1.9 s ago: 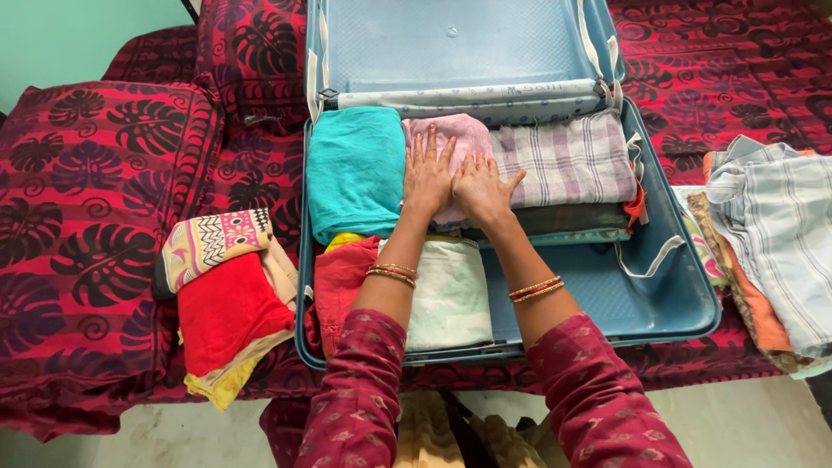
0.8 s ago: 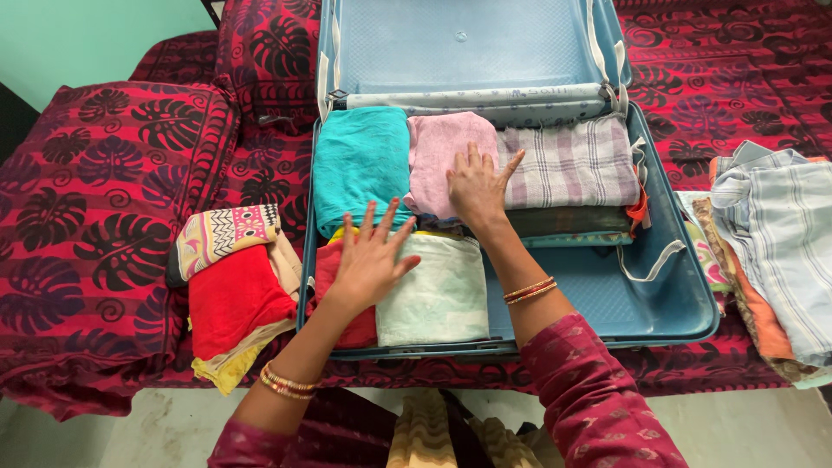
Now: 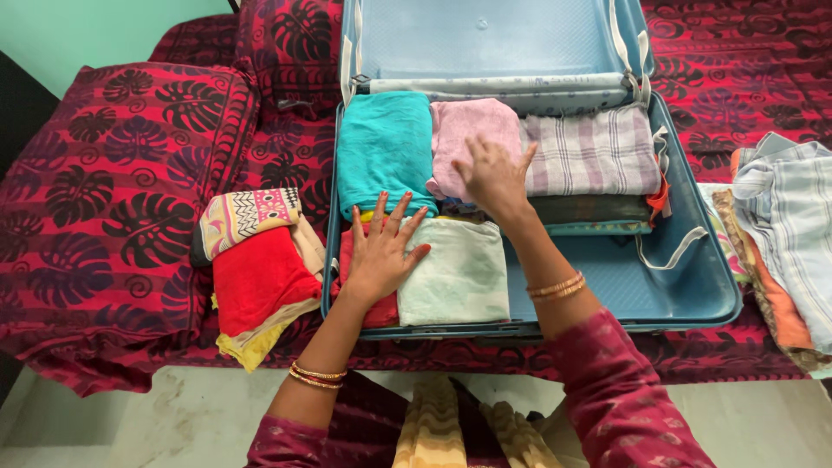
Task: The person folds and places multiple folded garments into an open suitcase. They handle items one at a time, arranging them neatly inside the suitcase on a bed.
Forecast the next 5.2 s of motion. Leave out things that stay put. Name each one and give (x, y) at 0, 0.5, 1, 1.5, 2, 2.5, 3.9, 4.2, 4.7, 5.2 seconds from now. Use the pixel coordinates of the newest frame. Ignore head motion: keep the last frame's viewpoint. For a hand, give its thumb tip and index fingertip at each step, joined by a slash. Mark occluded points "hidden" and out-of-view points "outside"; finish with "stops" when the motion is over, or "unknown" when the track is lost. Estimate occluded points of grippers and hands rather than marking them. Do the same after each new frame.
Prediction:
left hand: (429, 248)/(425, 208) (420, 249)/(422, 210) (413, 272)/(413, 233) (411, 274)/(412, 235) (411, 274)/(413, 238) (401, 288)/(402, 251) (348, 289)/(347, 276) (296, 306)/(287, 292) (311, 309)/(273, 271) (296, 300)/(272, 261)
right hand: (454, 165)/(468, 142) (408, 289)/(420, 240) (408, 294)/(422, 240) (407, 293)/(421, 241) (408, 294)/(423, 243) (409, 292)/(422, 243) (377, 294)/(369, 261) (336, 308)/(328, 275) (311, 298)/(295, 257) (308, 305)/(285, 261)

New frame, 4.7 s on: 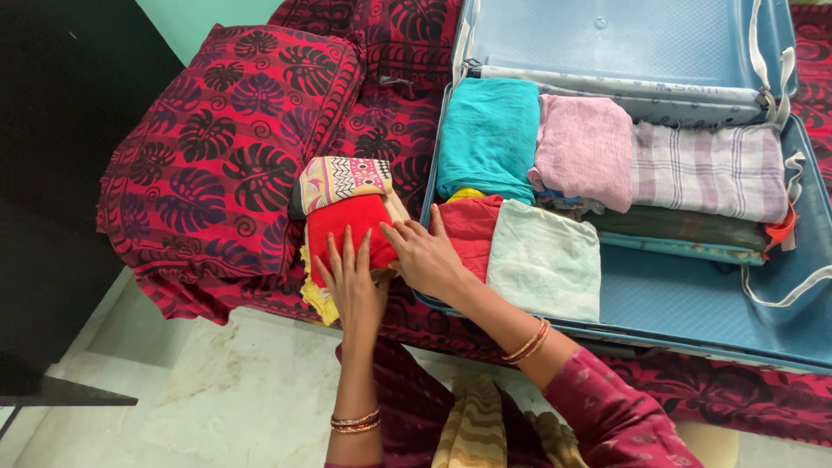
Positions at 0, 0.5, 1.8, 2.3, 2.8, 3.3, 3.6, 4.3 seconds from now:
bright red folded garment: (348, 231) (348, 231) (351, 220) (351, 215) (359, 218) (371, 220) (383, 229) (402, 253)
left hand: (391, 275)/(367, 232) (378, 264)/(365, 222) (378, 251)/(358, 217) (354, 242)/(349, 216) (373, 249)/(362, 222) (407, 254)/(390, 226) (350, 248)/(341, 233) (332, 259)/(317, 250)
right hand: (393, 265)/(386, 223) (390, 270)/(378, 225) (395, 271)/(388, 237) (388, 243)/(388, 228) (379, 250)/(381, 255) (393, 229)/(396, 239) (412, 215)/(406, 213) (450, 234)/(445, 235)

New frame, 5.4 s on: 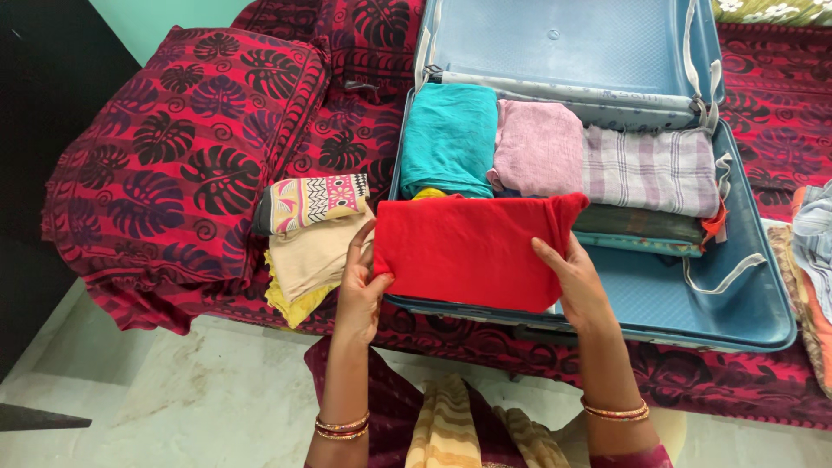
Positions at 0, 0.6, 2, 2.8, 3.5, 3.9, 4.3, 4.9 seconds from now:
bright red folded garment: (472, 252) (490, 251) (480, 253) stops
left hand: (397, 279)/(372, 218) (417, 276)/(396, 215) (477, 261)/(464, 214) (480, 275)/(463, 213) (441, 245)/(443, 228) (413, 241)/(402, 217) (384, 243)/(376, 225) (364, 238)/(336, 224)
right hand: (536, 242)/(539, 218) (545, 244)/(556, 219) (499, 270)/(503, 230) (495, 280)/(505, 231) (492, 272)/(500, 232) (428, 274)/(425, 229) (389, 244)/(375, 218) (354, 225)/(343, 211)

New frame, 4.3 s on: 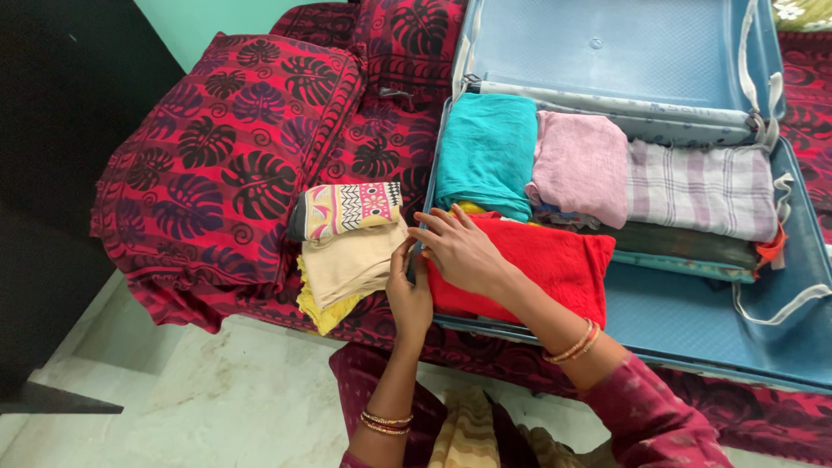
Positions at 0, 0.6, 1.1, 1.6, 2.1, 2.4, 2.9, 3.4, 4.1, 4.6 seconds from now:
cream, pink and black patterned garment: (347, 208) (347, 208) (347, 208) (338, 207) (344, 206) (370, 179) (446, 130) (484, 130) (490, 121) (487, 133)
left hand: (420, 255)/(413, 236) (401, 249)/(373, 233) (359, 226)/(348, 210) (354, 218)/(319, 204) (344, 221)/(311, 192) (367, 202)/(344, 153) (431, 124)/(429, 97) (467, 123)/(467, 79) (478, 118)/(484, 85) (471, 141)/(477, 104)
right hand: (425, 256)/(412, 230) (389, 234)/(379, 220) (389, 235)/(376, 214) (391, 220)/(368, 208) (410, 173)/(411, 162) (437, 151)/(411, 160) (480, 144)/(501, 107) (513, 150)/(534, 122) (494, 146)/(534, 103) (508, 154)/(539, 129)

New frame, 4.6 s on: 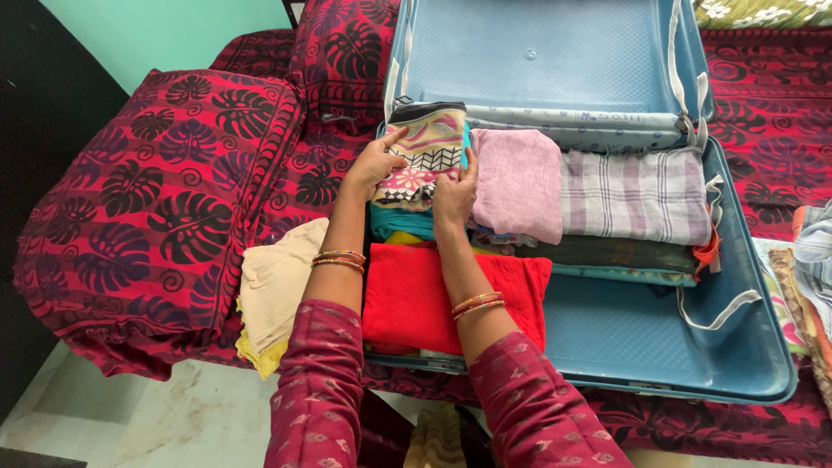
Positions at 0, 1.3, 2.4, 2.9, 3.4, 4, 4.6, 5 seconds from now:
left hand: (405, 165)/(409, 127) (435, 154)/(429, 123) (438, 163)/(425, 133) (439, 165)/(429, 135) (436, 174)/(429, 144) (434, 172)/(429, 144) (427, 192)/(430, 164) (381, 231)/(397, 208)
right hand: (441, 177)/(470, 148) (438, 149)/(467, 113) (441, 157)/(445, 137) (441, 161)/(446, 141) (442, 160)/(446, 137) (419, 205)/(440, 170) (428, 205)/(444, 169) (427, 201)/(440, 170)

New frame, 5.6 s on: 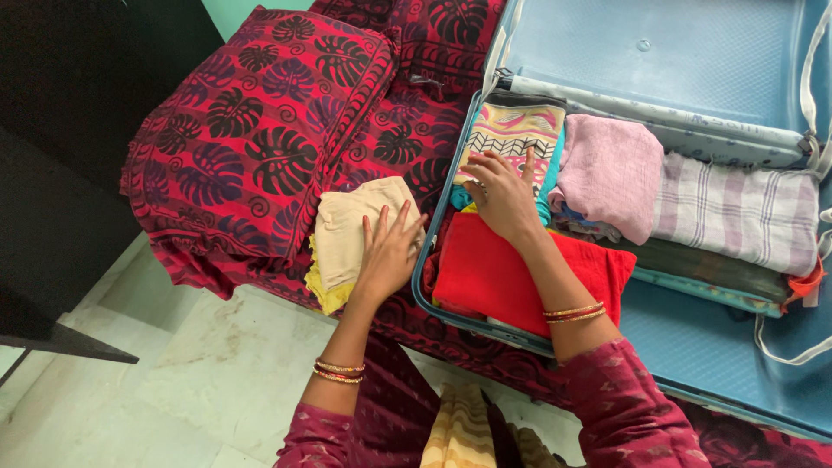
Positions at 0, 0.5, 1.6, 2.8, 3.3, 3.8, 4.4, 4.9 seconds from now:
beige folded garment: (361, 229) (361, 229) (352, 217) (425, 206) (439, 200) (517, 150) (603, 162) (596, 174)
left hand: (417, 250)/(424, 215) (407, 254)/(417, 228) (368, 219)/(368, 206) (470, 256)/(476, 227) (397, 213)/(386, 192) (473, 151)/(458, 104) (552, 152)/(538, 123) (556, 187)/(551, 139)
right hand: (467, 186)/(464, 170) (458, 193)/(453, 179) (438, 202)/(429, 182) (457, 191)/(462, 155) (474, 182)/(475, 148) (576, 147)/(573, 129) (662, 163)/(666, 135) (641, 171)/(659, 151)

